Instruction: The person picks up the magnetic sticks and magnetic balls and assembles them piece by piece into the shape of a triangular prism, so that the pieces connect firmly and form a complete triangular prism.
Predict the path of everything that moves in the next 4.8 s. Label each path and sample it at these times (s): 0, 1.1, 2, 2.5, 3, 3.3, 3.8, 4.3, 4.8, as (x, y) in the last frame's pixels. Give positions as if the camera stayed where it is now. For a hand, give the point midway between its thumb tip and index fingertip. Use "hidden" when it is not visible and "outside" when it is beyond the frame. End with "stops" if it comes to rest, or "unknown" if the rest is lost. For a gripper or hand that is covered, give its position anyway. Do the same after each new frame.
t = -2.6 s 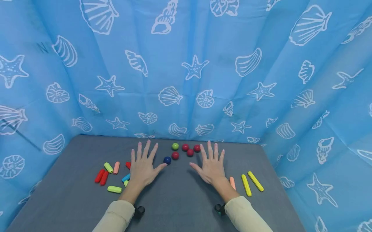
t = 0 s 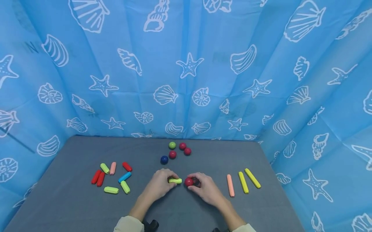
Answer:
dark blue magnetic ball: (164, 160) (164, 158) (168, 183) stops
short lime green stick: (125, 187) (125, 187) (125, 187) (125, 187) (128, 190) (143, 176) (172, 169) (173, 173) (173, 174)
left hand: (181, 182) (172, 156) (174, 183) (158, 180) (134, 190) (149, 177) (176, 168) (176, 175) (175, 182)
right hand: (191, 182) (191, 185) (191, 184) (191, 185) (191, 185) (191, 185) (191, 185) (191, 185) (192, 154)

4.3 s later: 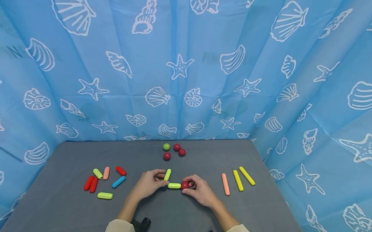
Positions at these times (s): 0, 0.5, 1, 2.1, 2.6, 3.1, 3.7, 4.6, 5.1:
short lime green stick: (174, 186) (174, 186) (172, 188) (170, 187) (170, 178) stops
red magnetic ball: (185, 185) (184, 187) (183, 191) (176, 198) (167, 187) stops
dark blue magnetic ball: (163, 185) (163, 184) (162, 185) (164, 177) (172, 168) stops
short lime green stick: (167, 175) (167, 175) (168, 176) (175, 176) (180, 175) stops
red magnetic ball: (182, 152) (182, 152) (183, 157) (185, 172) (188, 181) stops
short blue stick: (119, 182) (119, 182) (119, 182) (119, 182) (119, 182) (120, 181) (141, 175) (178, 185) (177, 186)
left hand: (171, 177) (170, 184) (169, 184) (169, 177) (173, 189) (129, 178) (149, 176) (178, 187) (173, 187)
right hand: (186, 186) (186, 155) (185, 157) (187, 172) (190, 182) stops

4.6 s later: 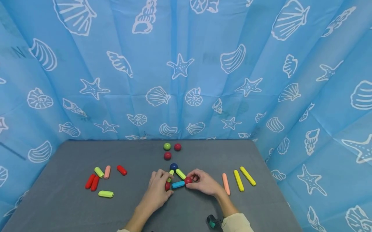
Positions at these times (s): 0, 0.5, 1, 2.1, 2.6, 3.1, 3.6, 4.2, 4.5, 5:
short lime green stick: (171, 174) (171, 174) (171, 174) (171, 174) (171, 174) (171, 174) (171, 174) (172, 177) (177, 174) (178, 172)
red magnetic ball: (167, 186) (167, 187) (167, 188) (167, 188) (167, 188) (167, 188) (167, 188) (166, 186) (167, 178) (168, 170)
dark blue magnetic ball: (174, 167) (174, 167) (174, 167) (174, 167) (174, 167) (174, 167) (174, 167) (176, 169) (185, 171) (188, 174)
short lime green stick: (181, 174) (181, 174) (181, 174) (181, 174) (181, 174) (181, 174) (181, 174) (181, 177) (184, 181) (181, 182)
red magnetic ball: (188, 181) (188, 182) (188, 182) (188, 182) (188, 183) (188, 182) (188, 182) (187, 186) (183, 192) (173, 190)
short blue stick: (178, 184) (178, 185) (178, 185) (178, 185) (178, 185) (178, 185) (178, 185) (176, 187) (175, 185) (171, 179)
short red stick: (121, 170) (121, 170) (123, 171) (167, 181) (167, 182) (167, 182) (167, 182) (165, 181) (168, 174) (170, 166)
red magnetic ball: (167, 156) (167, 156) (167, 156) (167, 156) (168, 156) (167, 155) (166, 169) (166, 174) (170, 167) (173, 159)
left hand: (178, 186) (174, 186) (130, 169) (173, 181) (169, 156) (173, 155) (173, 169) (173, 183) (173, 177) (150, 169)
right hand: (190, 181) (190, 183) (190, 183) (190, 183) (190, 183) (190, 183) (190, 183) (190, 185) (192, 172) (190, 174)

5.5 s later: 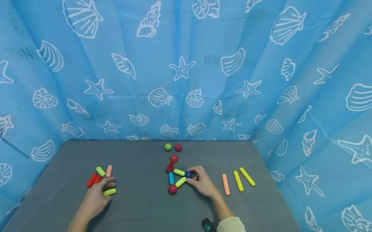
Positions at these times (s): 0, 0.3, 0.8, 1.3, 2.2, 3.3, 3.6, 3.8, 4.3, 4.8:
short lime green stick: (179, 172) (179, 172) (179, 172) (179, 172) (179, 172) (179, 172) (181, 170) (177, 168) (171, 169) (171, 169)
red magnetic ball: (169, 169) (169, 169) (169, 169) (169, 169) (169, 169) (169, 169) (171, 167) (166, 168) (165, 177) (165, 177)
dark blue magnetic ball: (189, 175) (188, 175) (189, 177) (190, 177) (190, 177) (190, 177) (190, 174) (185, 168) (175, 162) (175, 162)
red magnetic ball: (173, 189) (173, 189) (173, 189) (173, 189) (173, 189) (173, 189) (172, 186) (177, 186) (186, 178) (186, 178)
short red stick: (171, 165) (171, 165) (171, 165) (171, 165) (171, 165) (171, 165) (173, 163) (167, 164) (166, 173) (166, 173)
red magnetic ball: (174, 159) (174, 159) (174, 159) (174, 159) (174, 159) (174, 159) (175, 157) (170, 157) (166, 166) (166, 166)
short lime green stick: (110, 192) (132, 177) (171, 181) (173, 181) (173, 181) (173, 181) (174, 180) (176, 180) (187, 174) (187, 174)
green magnetic ball: (168, 147) (168, 147) (168, 147) (168, 147) (163, 146) (174, 173) (174, 173) (175, 172) (187, 167) (187, 167)
long pink stick: (226, 184) (226, 184) (226, 184) (226, 184) (226, 184) (226, 184) (226, 184) (226, 184) (226, 184) (214, 171)
left hand: (117, 187) (139, 176) (177, 176) (169, 154) (167, 146) (173, 160) (177, 164) (172, 165) (171, 177) (171, 176)
right hand: (190, 176) (190, 176) (190, 178) (191, 178) (192, 178) (188, 177) (175, 183) (178, 184) (198, 175) (223, 177)

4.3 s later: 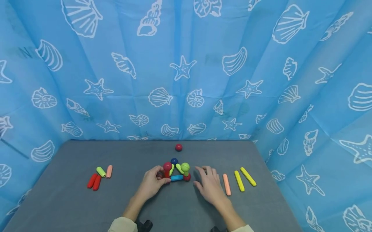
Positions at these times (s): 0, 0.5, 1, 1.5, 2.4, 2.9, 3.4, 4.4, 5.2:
long pink stick: (227, 184) (216, 171) (203, 156) (173, 164) (176, 173) (179, 172) stops
short pink stick: (109, 171) (109, 171) (109, 171) (109, 171) (109, 171) (109, 171) (109, 171) (135, 157) (180, 165)
left hand: (172, 177) (172, 177) (172, 177) (171, 176) (172, 176) (174, 176) (168, 173) (140, 158) (184, 162)
right hand: (199, 175) (224, 177) (204, 159) (175, 163) (178, 170) (185, 176) stops

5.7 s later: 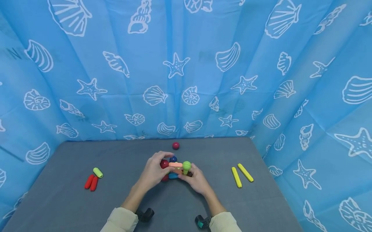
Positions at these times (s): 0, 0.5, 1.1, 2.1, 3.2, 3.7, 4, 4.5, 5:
short lime green stick: hidden hidden (185, 173) (183, 177) (183, 177) (183, 177) (183, 177) (183, 177) (176, 172)
red magnetic ball: (165, 178) (166, 172) hidden (188, 168) (188, 168) (188, 168) (188, 168) (188, 168) (177, 165)
dark blue magnetic ball: (173, 159) (181, 169) (192, 181) (178, 186) stops
short lime green stick: hidden hidden (181, 183) (173, 177) (174, 178) (174, 178) (174, 178) (174, 178) (167, 179)
red magnetic ball: hidden hidden (171, 184) (168, 170) (168, 169) (168, 169) (165, 170) (162, 172) (158, 173)
short blue stick: (173, 176) (172, 178) hidden (178, 169) (178, 169) (178, 169) (178, 169) (178, 169) (168, 169)
short red stick: hidden (167, 166) hidden (189, 163) (189, 163) (189, 163) (189, 163) (189, 163) (176, 160)
red magnetic ball: (164, 164) (169, 159) (183, 157) (190, 156) (190, 156) (190, 156) (190, 156) (190, 156) (176, 153)
short lime green stick: (185, 172) (181, 182) (171, 180) (168, 165) (169, 165) (169, 165) (169, 165) (169, 165) (158, 170)
green magnetic ball: (187, 166) (183, 176) (171, 173) (168, 159) (169, 158) (169, 158) (169, 158) (169, 158) (158, 163)
long pink stick: (177, 171) (176, 174) hidden (178, 164) (179, 163) (179, 163) (179, 163) (179, 163) (167, 164)
short pink stick: (176, 165) (175, 168) (178, 165) (179, 157) (180, 157) (180, 157) (180, 157) (180, 157) (168, 157)
short red stick: (94, 184) (94, 184) (94, 184) (94, 184) (98, 181) (124, 170) (171, 177) (179, 181) (176, 180)
left hand: (176, 162) (172, 171) (174, 175) (172, 166) (100, 179) (131, 172) (176, 177) (180, 179) (164, 172)
right hand: (182, 174) (181, 172) (189, 181) (188, 166) (188, 167) (188, 167) (188, 167) (188, 166) (182, 160)

